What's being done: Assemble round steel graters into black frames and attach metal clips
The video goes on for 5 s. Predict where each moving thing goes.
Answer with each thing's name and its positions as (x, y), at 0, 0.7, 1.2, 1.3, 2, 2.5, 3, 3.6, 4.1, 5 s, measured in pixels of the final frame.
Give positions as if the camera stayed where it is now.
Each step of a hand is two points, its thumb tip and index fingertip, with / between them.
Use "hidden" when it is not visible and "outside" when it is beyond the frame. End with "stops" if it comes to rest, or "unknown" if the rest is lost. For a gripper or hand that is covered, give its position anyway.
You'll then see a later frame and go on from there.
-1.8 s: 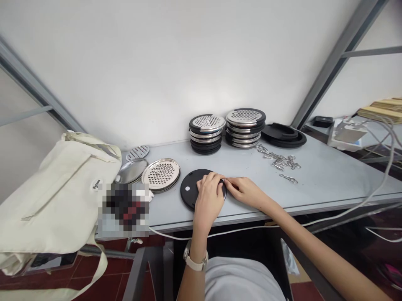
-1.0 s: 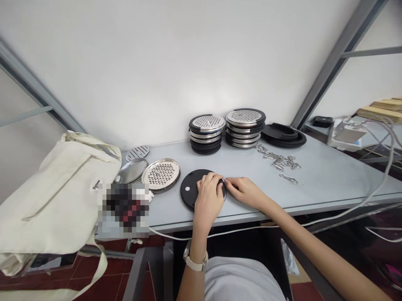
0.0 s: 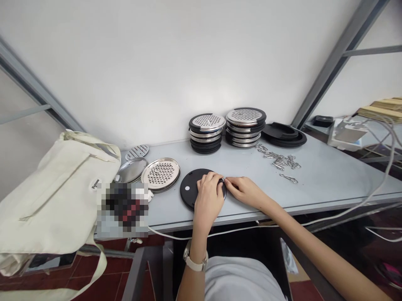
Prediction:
right hand: (225, 181)/(228, 192) (225, 181)/(228, 191) (225, 181)/(228, 192) (225, 181)/(228, 192) (226, 182)/(224, 182) (225, 181)/(228, 189) (227, 182)/(229, 187) (226, 181)/(225, 187) (226, 181)/(227, 188) (226, 181)/(229, 187)

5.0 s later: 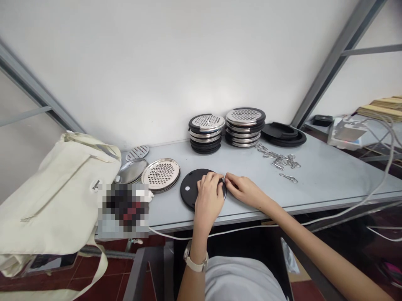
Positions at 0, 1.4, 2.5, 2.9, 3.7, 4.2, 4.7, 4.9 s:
left hand: (220, 184)/(226, 181) (215, 182)/(223, 183) (214, 187)/(219, 187) (218, 186)/(220, 187) (219, 186)/(221, 187) (221, 186)/(222, 187) (221, 187)/(224, 180) (221, 187)/(226, 181)

